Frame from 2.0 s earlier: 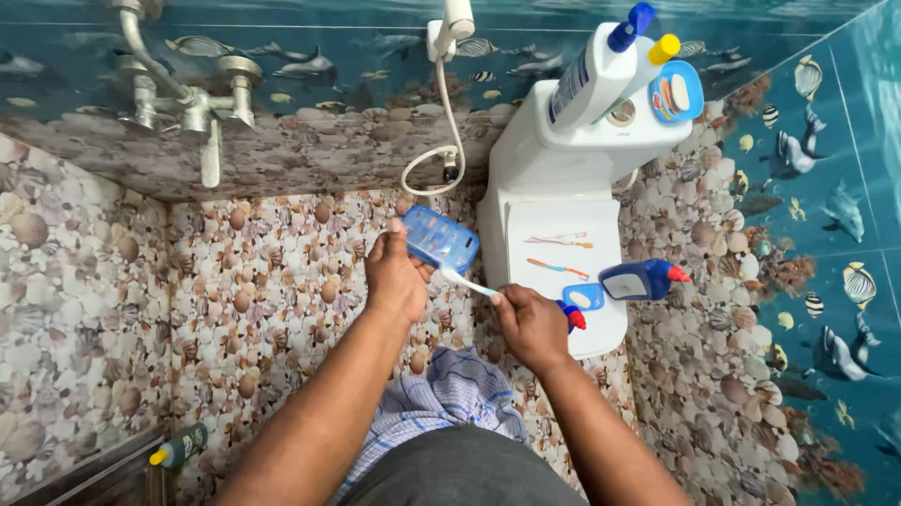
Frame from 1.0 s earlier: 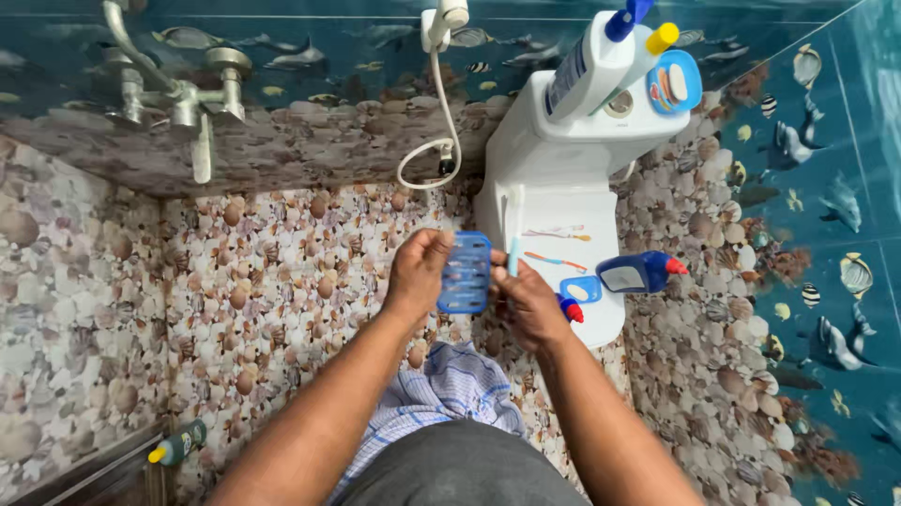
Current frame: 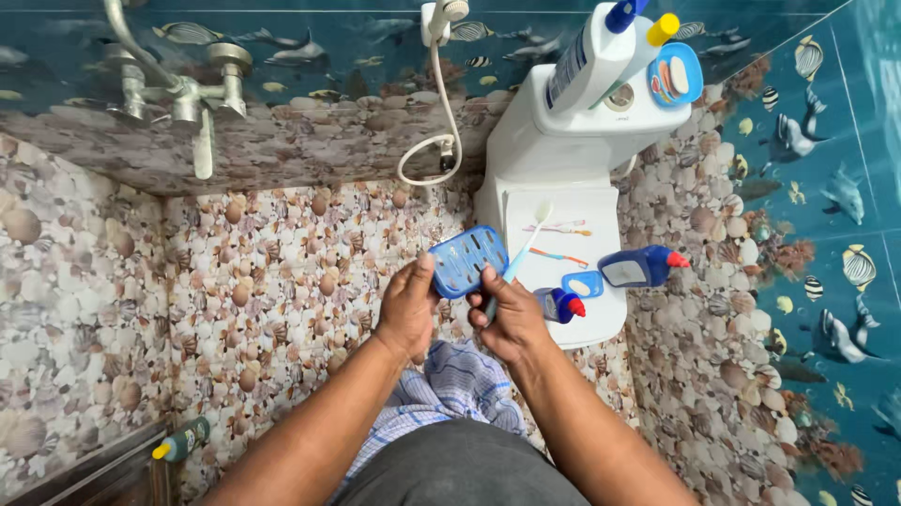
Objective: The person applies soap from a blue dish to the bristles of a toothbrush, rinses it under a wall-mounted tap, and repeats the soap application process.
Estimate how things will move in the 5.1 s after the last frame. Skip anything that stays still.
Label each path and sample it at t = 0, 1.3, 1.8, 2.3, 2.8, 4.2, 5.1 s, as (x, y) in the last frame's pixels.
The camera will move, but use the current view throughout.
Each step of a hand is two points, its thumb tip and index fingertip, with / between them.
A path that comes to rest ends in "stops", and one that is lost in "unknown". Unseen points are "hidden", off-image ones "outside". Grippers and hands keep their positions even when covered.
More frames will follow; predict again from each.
blue slotted soap dish insert: (467, 261) (453, 296) (458, 282) (459, 260) (421, 259) (295, 222) (269, 183)
white and light blue toothbrush: (521, 256) (480, 281) (494, 260) (500, 253) (458, 244) (317, 199) hidden
left hand: (425, 259)/(446, 263) (436, 262)/(436, 271) (422, 253)/(439, 253) (430, 286)/(450, 289) (390, 283)/(418, 284) (131, 143)/(170, 148) (298, 211)/(281, 194)
right hand: (490, 269)/(485, 274) (478, 310)/(477, 322) (489, 289)/(480, 298) (496, 269)/(479, 283) (454, 264)/(440, 275) (309, 215)/(299, 220) (275, 183)/(271, 182)

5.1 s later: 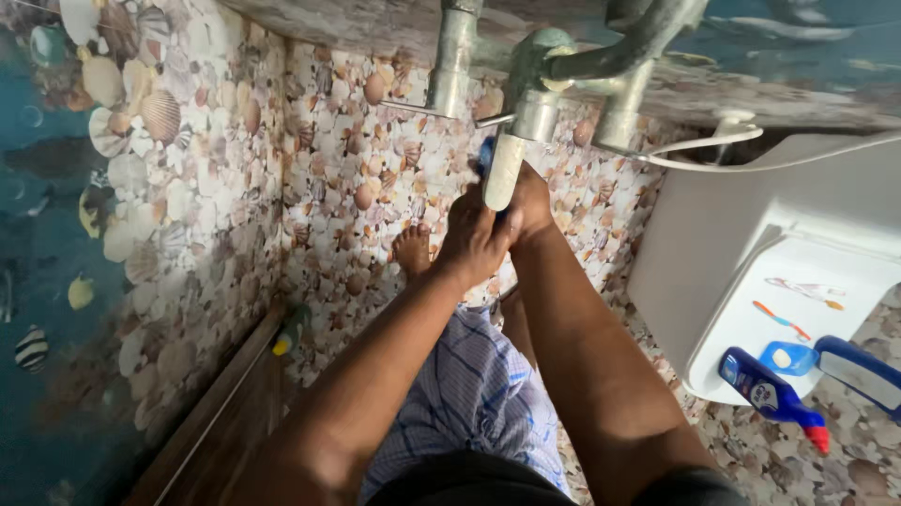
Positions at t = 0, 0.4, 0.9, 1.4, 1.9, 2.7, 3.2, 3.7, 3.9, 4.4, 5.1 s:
blue slotted soap dish insert: (487, 155) (485, 173) (471, 187) (503, 202) (482, 162) (496, 191) (517, 157) (469, 150) (458, 183) (468, 225) (461, 229)
white and light blue toothbrush: hidden hidden hidden hidden hidden (508, 149) (531, 151) (507, 156) (504, 160) (495, 171) (504, 177)
left hand: (516, 216)/(496, 176) (505, 259)/(501, 210) (466, 224)/(455, 164) (486, 175)/(482, 140) (471, 152)/(469, 122) (480, 172)/(480, 156) (489, 182)/(483, 136) (469, 177)/(446, 131) (457, 159)/(452, 153) (446, 155)/(475, 162) (449, 132)/(443, 128)
right hand: (497, 161)/(486, 150) (510, 148)/(474, 148) (482, 177)/(472, 168) (497, 161)/(503, 155) (457, 205)/(475, 171) (509, 181)/(504, 171) (512, 169)/(505, 183) (467, 182)/(479, 168) (475, 198)/(468, 195) (483, 201)/(469, 191) (470, 195)/(460, 194)

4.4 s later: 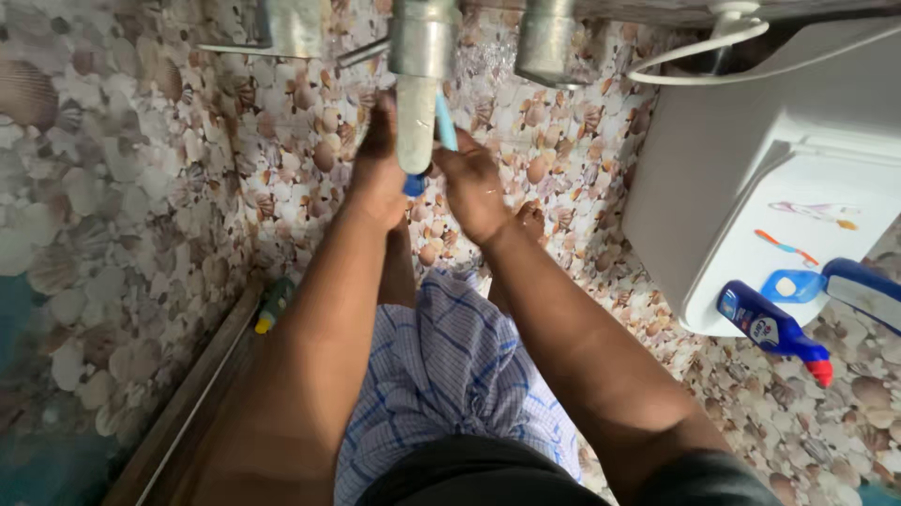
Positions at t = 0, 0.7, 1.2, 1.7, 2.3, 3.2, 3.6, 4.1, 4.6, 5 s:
blue slotted soap dish insert: (414, 180) (400, 186) (390, 191) (627, 246) (744, 259) (724, 275) stops
white and light blue toothbrush: (443, 112) (454, 120) (405, 127) (623, 244) (742, 262) (591, 314) (528, 262) (505, 275) (525, 279) (584, 290)
blue rectangular soap dish base: (793, 287) (793, 287) (793, 287) (793, 287) (793, 287) (793, 287) (793, 287) (772, 301) (775, 348) outside
small white oval soap: (786, 287) (786, 287) (786, 287) (786, 287) (786, 287) (786, 287) (786, 287) (765, 301) (766, 347) outside
left hand: (383, 100)/(423, 105) (386, 72)/(382, 69) (352, 128)/(362, 124) (371, 166)/(372, 158) (492, 181)/(484, 178) (639, 358)/(612, 340) (540, 282)/(529, 285) (515, 288)/(500, 286) (533, 290)/(516, 286) (594, 306)/(581, 292)
right hand: (434, 150)/(416, 140) (417, 145)/(406, 146) (402, 172)/(390, 175) (618, 269)/(617, 270) (719, 276)/(717, 279) (584, 357)/(575, 349) (630, 381)/(626, 372) (744, 324)/(751, 321) (742, 366)/(738, 359) outside

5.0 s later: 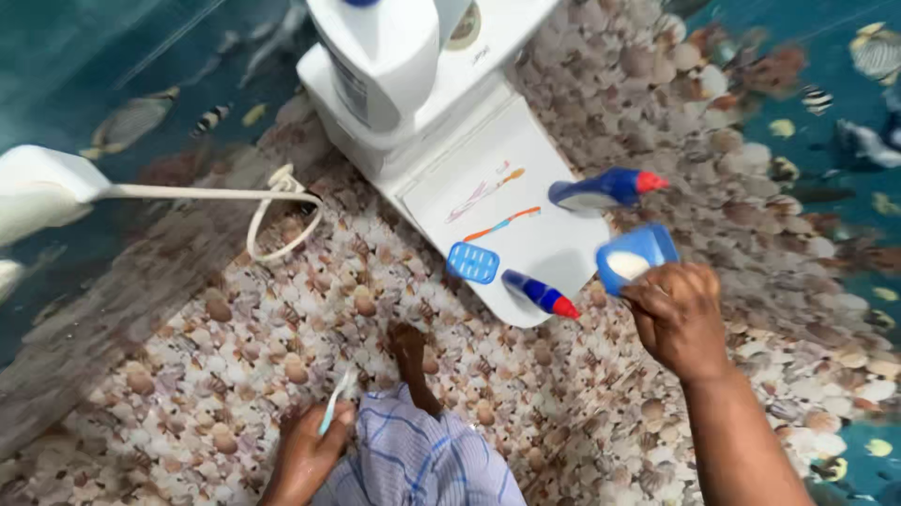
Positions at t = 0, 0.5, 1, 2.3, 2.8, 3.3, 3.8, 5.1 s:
white and light blue toothbrush: (332, 408) (372, 275) (416, 251) (312, 377) (299, 413) (273, 475) outside (74, 452)
blue rectangular soap dish base: (636, 260) (442, 284) (483, 232) outside outside (411, 353) (177, 490) (84, 467)
small white oval soap: (628, 264) (446, 269) (478, 228) outside outside stops
left hand: (345, 412)/(341, 405) (415, 286)/(429, 261) (459, 262)/(462, 241) (352, 395)/(340, 389) (313, 439)/(326, 430) (278, 488)/(270, 484) outside (65, 470)/(112, 434)
right hand: (628, 301)/(624, 292) (477, 338)/(467, 318) (475, 258)/(532, 219) outside outside (455, 312)/(407, 306) (210, 437)/(201, 441) (124, 455)/(129, 436)

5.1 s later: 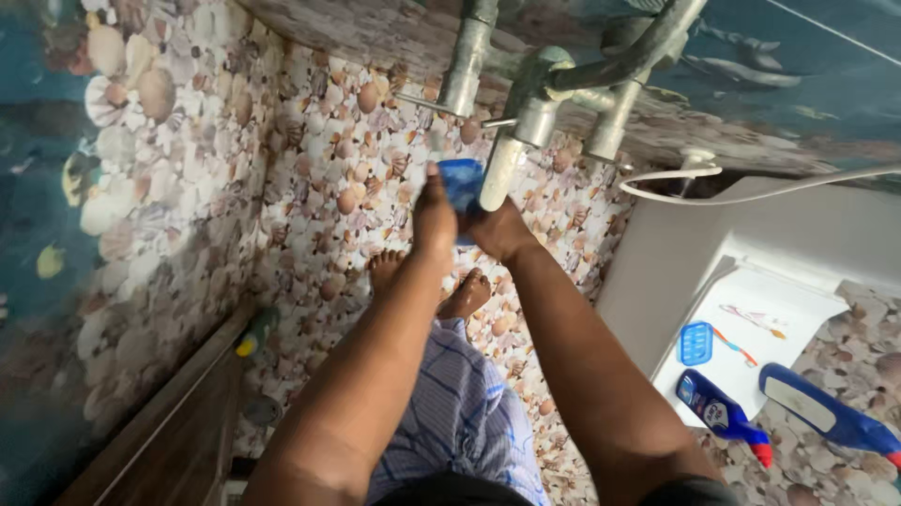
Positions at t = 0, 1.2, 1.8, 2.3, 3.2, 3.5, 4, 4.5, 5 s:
white and light blue toothbrush: (436, 162) (383, 95) (509, 334) (851, 482) outside outside outside outside outside
blue rectangular soap dish base: (462, 194) (467, 189) (589, 325) outside outside outside outside outside outside
metal tap lever handle: (445, 107) (447, 106) (522, 174) stops
left hand: (432, 169)/(454, 179) (386, 104)/(403, 80) (537, 368)/(519, 304) outside/(894, 467) outside outside outside outside outside
right hand: (462, 211)/(469, 199) (497, 189)/(463, 178) (602, 352)/(593, 318) outside outside outside outside outside outside

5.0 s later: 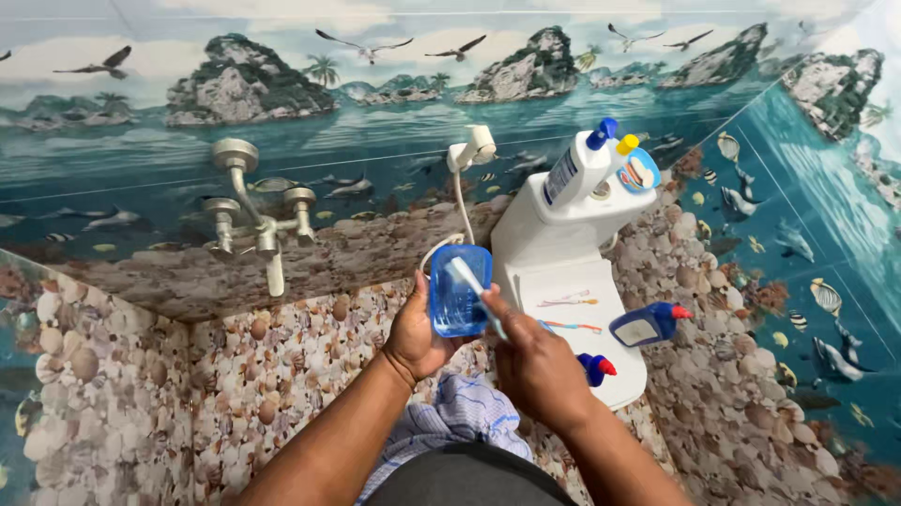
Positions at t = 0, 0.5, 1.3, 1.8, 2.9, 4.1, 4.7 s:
white and light blue toothbrush: (483, 298) (457, 332) (455, 292) (450, 314) (418, 355) (411, 339) (433, 335)
blue rectangular soap dish base: (460, 290) (452, 291) (445, 289) (437, 293) (405, 292) (386, 308) (410, 316)
left hand: (414, 270)/(478, 272) (415, 267)/(474, 265) (400, 269)/(456, 266) (396, 274)/(447, 271) (365, 290)/(408, 280) (345, 293)/(398, 280) (362, 308)/(411, 280)
right hand: (502, 346)/(492, 290) (485, 362)/(468, 328) (486, 332)/(463, 301) (491, 332)/(461, 302) (442, 369)/(421, 348) (431, 347)/(447, 353) (449, 332)/(456, 328)

